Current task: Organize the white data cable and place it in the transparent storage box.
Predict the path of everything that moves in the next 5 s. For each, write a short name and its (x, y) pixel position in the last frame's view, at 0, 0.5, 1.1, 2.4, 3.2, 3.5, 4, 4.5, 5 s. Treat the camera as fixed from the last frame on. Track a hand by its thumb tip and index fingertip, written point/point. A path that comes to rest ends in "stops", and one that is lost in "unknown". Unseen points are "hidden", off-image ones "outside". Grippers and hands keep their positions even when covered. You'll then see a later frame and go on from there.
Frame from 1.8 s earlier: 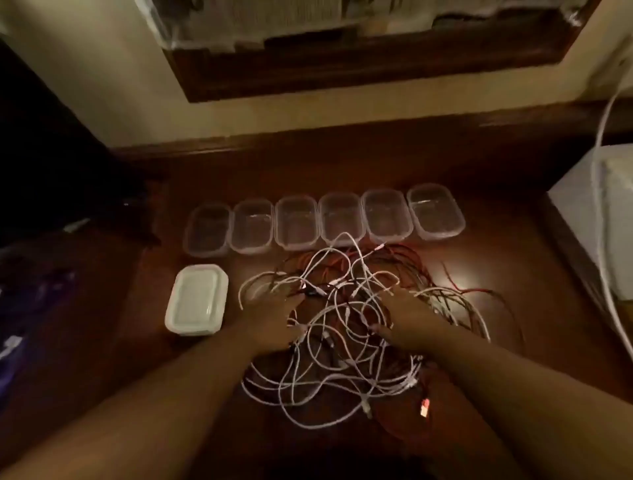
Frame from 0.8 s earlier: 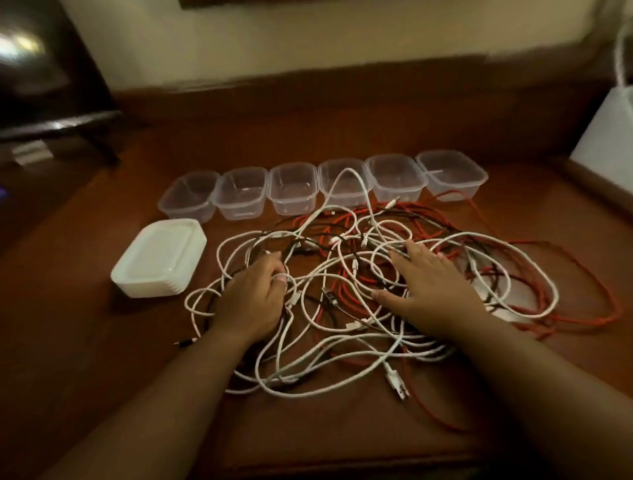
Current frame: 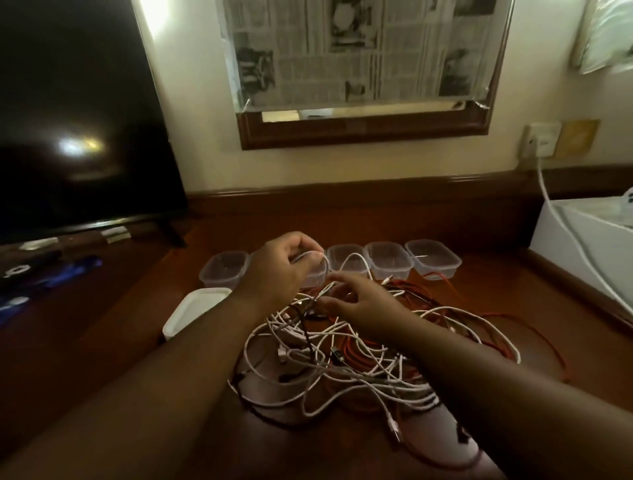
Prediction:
white USB data cable: (321, 257) (326, 222) (311, 238) (401, 236) (327, 224) (322, 228) (371, 213) (397, 245) (435, 215)
left hand: (318, 251)/(321, 253) (289, 288)/(292, 302) (295, 219)/(299, 223) (383, 323)/(361, 284) (343, 232)/(353, 254) (329, 224)/(346, 237) (369, 296)/(380, 295) (369, 272)/(384, 279) (356, 296)/(358, 318)
right hand: (321, 298)/(319, 277) (347, 224)/(335, 235) (311, 305)/(323, 288) (424, 197)/(415, 201) (336, 293)/(343, 282) (344, 278)/(342, 286) (367, 214)/(365, 223) (370, 239)/(353, 255) (393, 197)/(379, 214)

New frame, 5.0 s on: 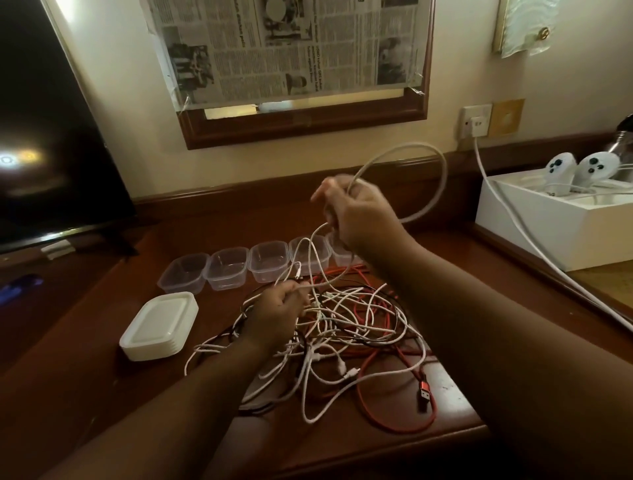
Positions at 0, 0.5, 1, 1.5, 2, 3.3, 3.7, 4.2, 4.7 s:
white USB data cable: (366, 198) (311, 279) (313, 234) (327, 193) (323, 221) (330, 216) (335, 187) (302, 203) (308, 194)
left hand: (308, 283)/(312, 303) (312, 275)/(307, 271) (258, 263)/(241, 270) (304, 209)/(315, 226) (297, 211)/(303, 231) (285, 271)/(299, 269) (290, 284)/(287, 295) (283, 277)/(285, 289) (271, 246)/(257, 265)
right hand: (326, 184)/(316, 201) (313, 286)/(327, 296) (328, 256)/(344, 275) (312, 282)/(318, 261) (328, 242)/(330, 271) (329, 217)/(319, 243) (336, 186)/(328, 212) (308, 207)/(304, 229) (320, 201)/(322, 217)

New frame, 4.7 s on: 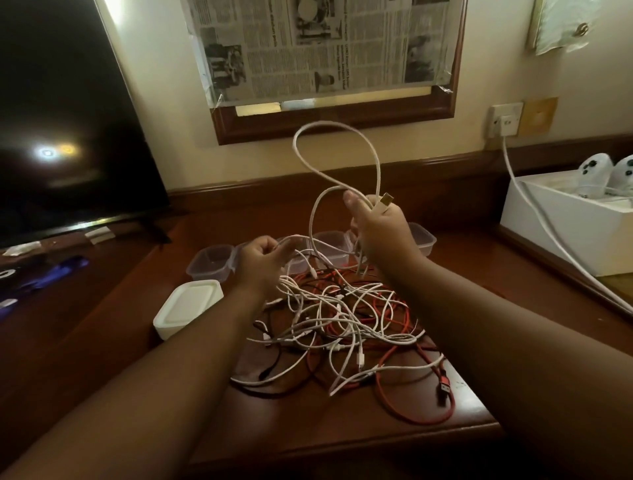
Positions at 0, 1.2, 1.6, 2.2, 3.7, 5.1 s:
white USB data cable: (336, 188) (335, 237) (316, 268) (303, 284) (352, 320) (389, 294)
left hand: (297, 238)/(283, 255) (306, 269)/(294, 268) (279, 258)/(276, 270) (277, 200)/(277, 218) (362, 212)/(353, 227) (379, 334)/(400, 338)
right hand: (348, 195)/(350, 211) (356, 245)/(346, 255) (360, 319)/(330, 302) (355, 241)/(374, 237) (361, 199)/(316, 242) (395, 243)/(387, 268)

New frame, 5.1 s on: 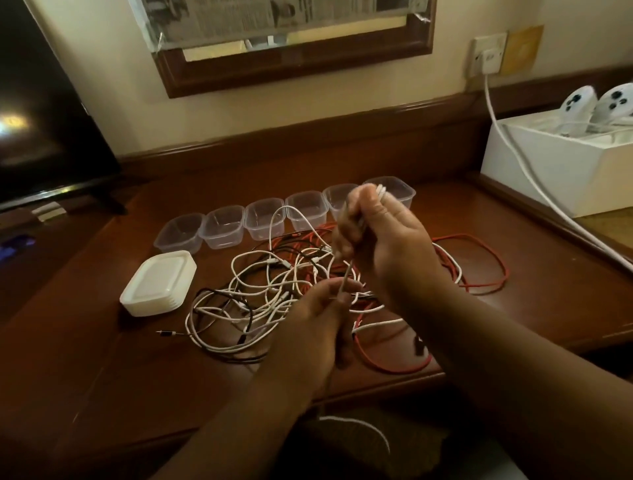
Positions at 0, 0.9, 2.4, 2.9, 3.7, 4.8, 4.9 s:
white USB data cable: (356, 247) (334, 243) (318, 253) (354, 193) (311, 261) (308, 267) (318, 268)
left hand: (349, 291)/(370, 293) (319, 290)/(330, 286) (317, 280)/(304, 273) (339, 283)/(356, 267) (331, 264)/(323, 257) (322, 255)/(319, 275) (324, 251)/(318, 272)
right hand: (359, 190)/(351, 218) (308, 233)/(336, 266) (298, 238)/(322, 283) (371, 135)/(332, 205) (307, 219)/(324, 300) (315, 235)/(299, 258) (316, 233)/(302, 255)

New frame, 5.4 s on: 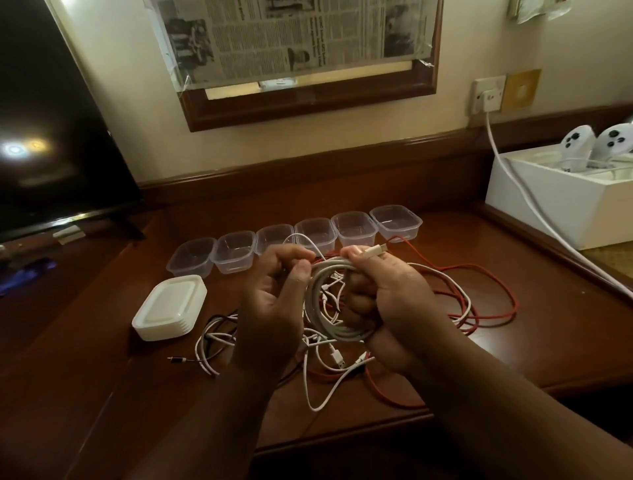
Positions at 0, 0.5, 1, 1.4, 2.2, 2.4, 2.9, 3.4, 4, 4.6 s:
white USB data cable: (336, 297) (350, 275) (349, 280) (350, 271) (366, 260) (351, 259) (334, 278) (325, 283) (318, 253) (310, 217)
left hand: (305, 258)/(316, 259) (320, 257)/(340, 256) (334, 287)/(359, 255) (336, 284)/(331, 266) (335, 270)/(340, 268) (320, 264)/(345, 270) (314, 271)/(319, 257) (315, 282)/(324, 247) (301, 255)/(301, 246) (300, 213)/(301, 209)
right hand: (348, 251)/(340, 258) (364, 217)/(355, 229) (352, 228)/(342, 242) (351, 231)/(346, 244) (390, 212)/(391, 228) (381, 220)/(372, 236) (347, 257)/(351, 252) (340, 278)/(340, 276) (332, 237)/(333, 251) (325, 282)/(329, 265)

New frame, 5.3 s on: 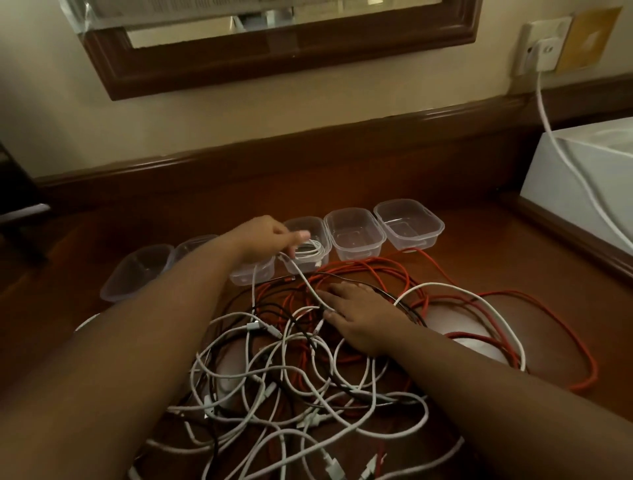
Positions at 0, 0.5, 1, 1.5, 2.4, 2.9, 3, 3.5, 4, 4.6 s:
white USB data cable: (284, 255) (270, 188) (214, 53) (244, 62) (271, 152) (225, 104) (237, 120) (295, 79) (220, 167) (160, 130)
left hand: (309, 233)/(293, 258) (253, 177)/(253, 185) (177, 44)/(179, 64) (202, 60)/(193, 19) (183, 104)/(183, 112) (222, 66)/(236, 52) (198, 107)/(207, 81) (246, 257)/(245, 283) (146, 140)/(173, 173) (168, 116)/(191, 99)
right hand: (323, 310)/(316, 287) (329, 246)/(328, 260) (297, 136)/(287, 148) (218, 208)/(216, 219) (309, 172)/(291, 175) (207, 183)/(191, 196) (239, 154)/(217, 179) (298, 82)/(272, 90) (231, 201)/(219, 220) (153, 195)/(165, 201)

